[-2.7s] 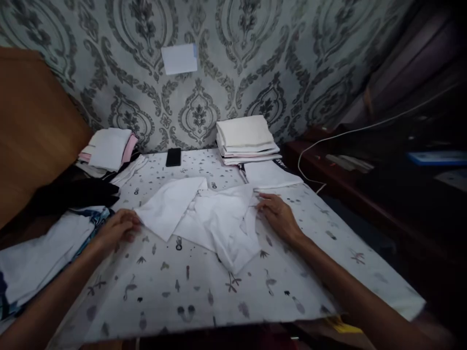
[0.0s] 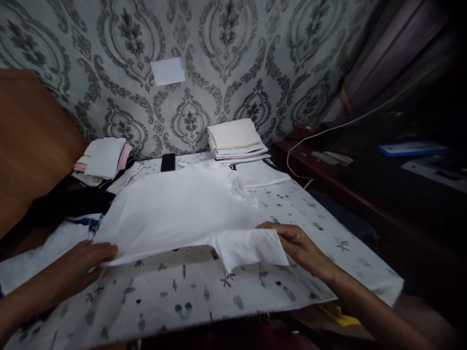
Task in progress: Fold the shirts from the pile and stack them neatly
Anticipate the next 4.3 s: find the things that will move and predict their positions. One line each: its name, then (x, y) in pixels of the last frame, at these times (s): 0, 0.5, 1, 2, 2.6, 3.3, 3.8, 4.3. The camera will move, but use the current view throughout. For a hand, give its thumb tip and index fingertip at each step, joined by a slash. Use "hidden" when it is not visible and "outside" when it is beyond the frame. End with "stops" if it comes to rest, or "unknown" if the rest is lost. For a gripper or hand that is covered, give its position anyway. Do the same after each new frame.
white t-shirt: (182, 212) (178, 218) (171, 219) (173, 226) (192, 229) (192, 230) (175, 237) (187, 237)
right hand: (265, 235)/(253, 240) (268, 246)/(272, 270) (270, 269)/(282, 283) (265, 232)/(271, 236) (271, 245)/(270, 242) (222, 282)/(213, 296) (209, 235)/(205, 240) (205, 169)/(206, 167)

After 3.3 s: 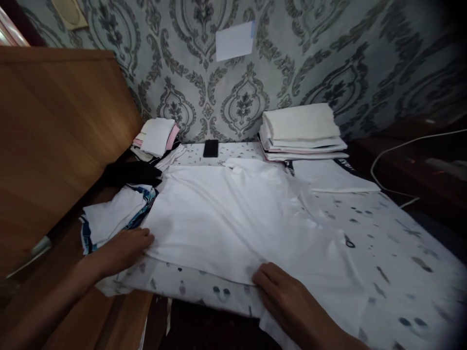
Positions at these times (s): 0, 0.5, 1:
white t-shirt: (237, 222) (220, 225) (222, 226)
left hand: (134, 247)/(145, 250) (167, 210)/(164, 214) (179, 167)/(182, 165)
right hand: (268, 285)/(257, 295) (259, 233)/(254, 236) (253, 160)/(254, 158)

